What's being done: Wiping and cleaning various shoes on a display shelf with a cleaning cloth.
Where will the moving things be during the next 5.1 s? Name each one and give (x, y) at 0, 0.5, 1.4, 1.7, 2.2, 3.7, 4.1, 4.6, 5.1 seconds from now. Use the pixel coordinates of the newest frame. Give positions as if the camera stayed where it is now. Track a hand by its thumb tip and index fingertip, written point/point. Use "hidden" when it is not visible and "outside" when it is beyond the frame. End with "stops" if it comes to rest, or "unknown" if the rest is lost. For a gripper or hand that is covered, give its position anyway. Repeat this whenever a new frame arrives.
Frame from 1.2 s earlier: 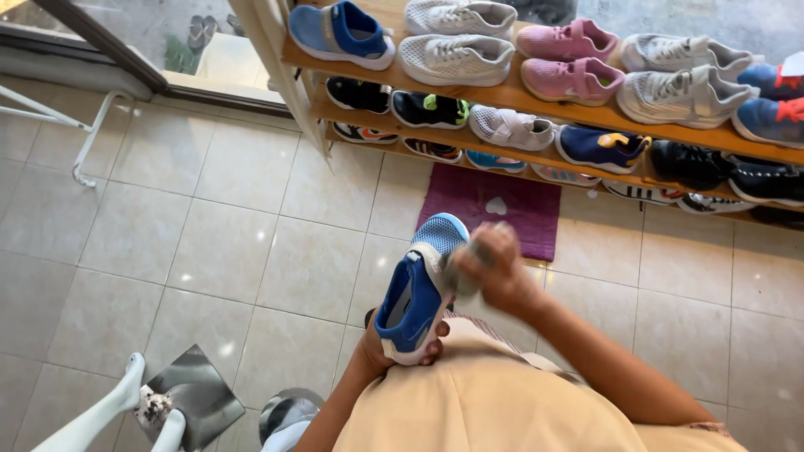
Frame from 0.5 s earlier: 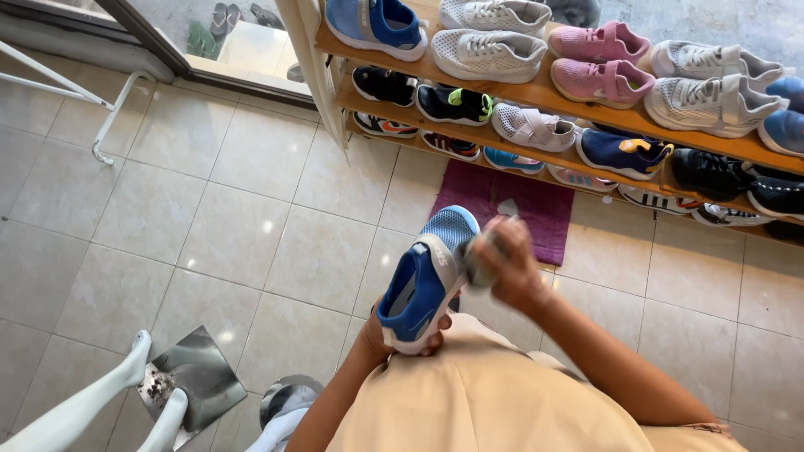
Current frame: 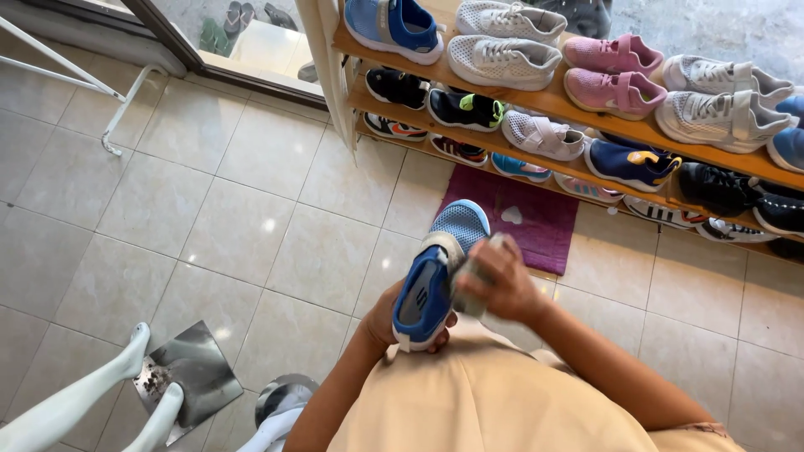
blue sneaker with gray strap: (437, 274) (436, 282) (447, 240) (448, 269) (408, 237) (453, 258) (427, 243) (428, 254) (397, 253)
gray-green cleaning cloth: (472, 284) (497, 231) (432, 270) (488, 187) (407, 284) (542, 193) (480, 213) (480, 197) (438, 226)
left hand: (415, 271)/(451, 294) (409, 271)/(449, 292) (432, 283)/(432, 274) (428, 274)/(429, 259) (386, 259)/(417, 260) (425, 274)/(436, 257) (427, 279)/(381, 241) (422, 288)/(380, 250) (398, 287)/(361, 253)
right hand: (472, 277)/(461, 267) (494, 239)/(486, 217) (449, 262)/(426, 250) (492, 210)/(477, 179) (428, 307)/(403, 284) (549, 221)/(553, 184) (485, 233)/(471, 215) (481, 222)/(470, 194) (456, 246)/(443, 217)

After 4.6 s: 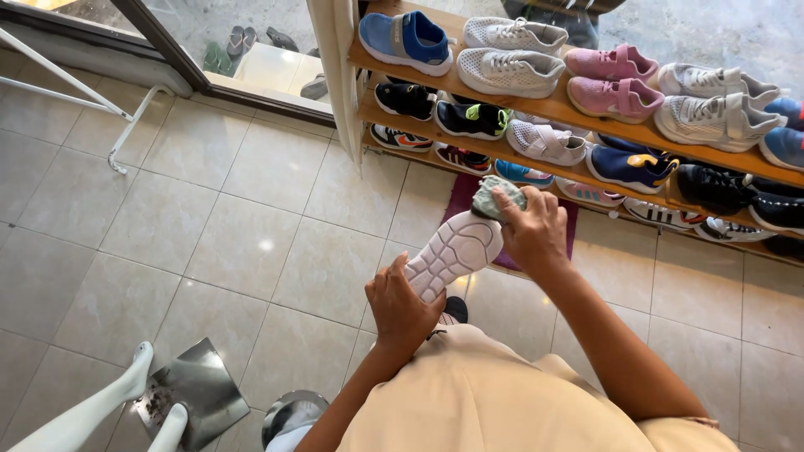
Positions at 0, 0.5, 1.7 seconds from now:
blue sneaker with gray strap: (448, 254) (417, 254) (375, 209)
gray-green cleaning cloth: (496, 198) (457, 227) (408, 258)
left hand: (442, 288)/(402, 250) (419, 288)/(384, 254) (352, 217)/(383, 215)
right hand: (497, 223)/(487, 196) (474, 246)/(462, 218) (424, 258)/(406, 226)

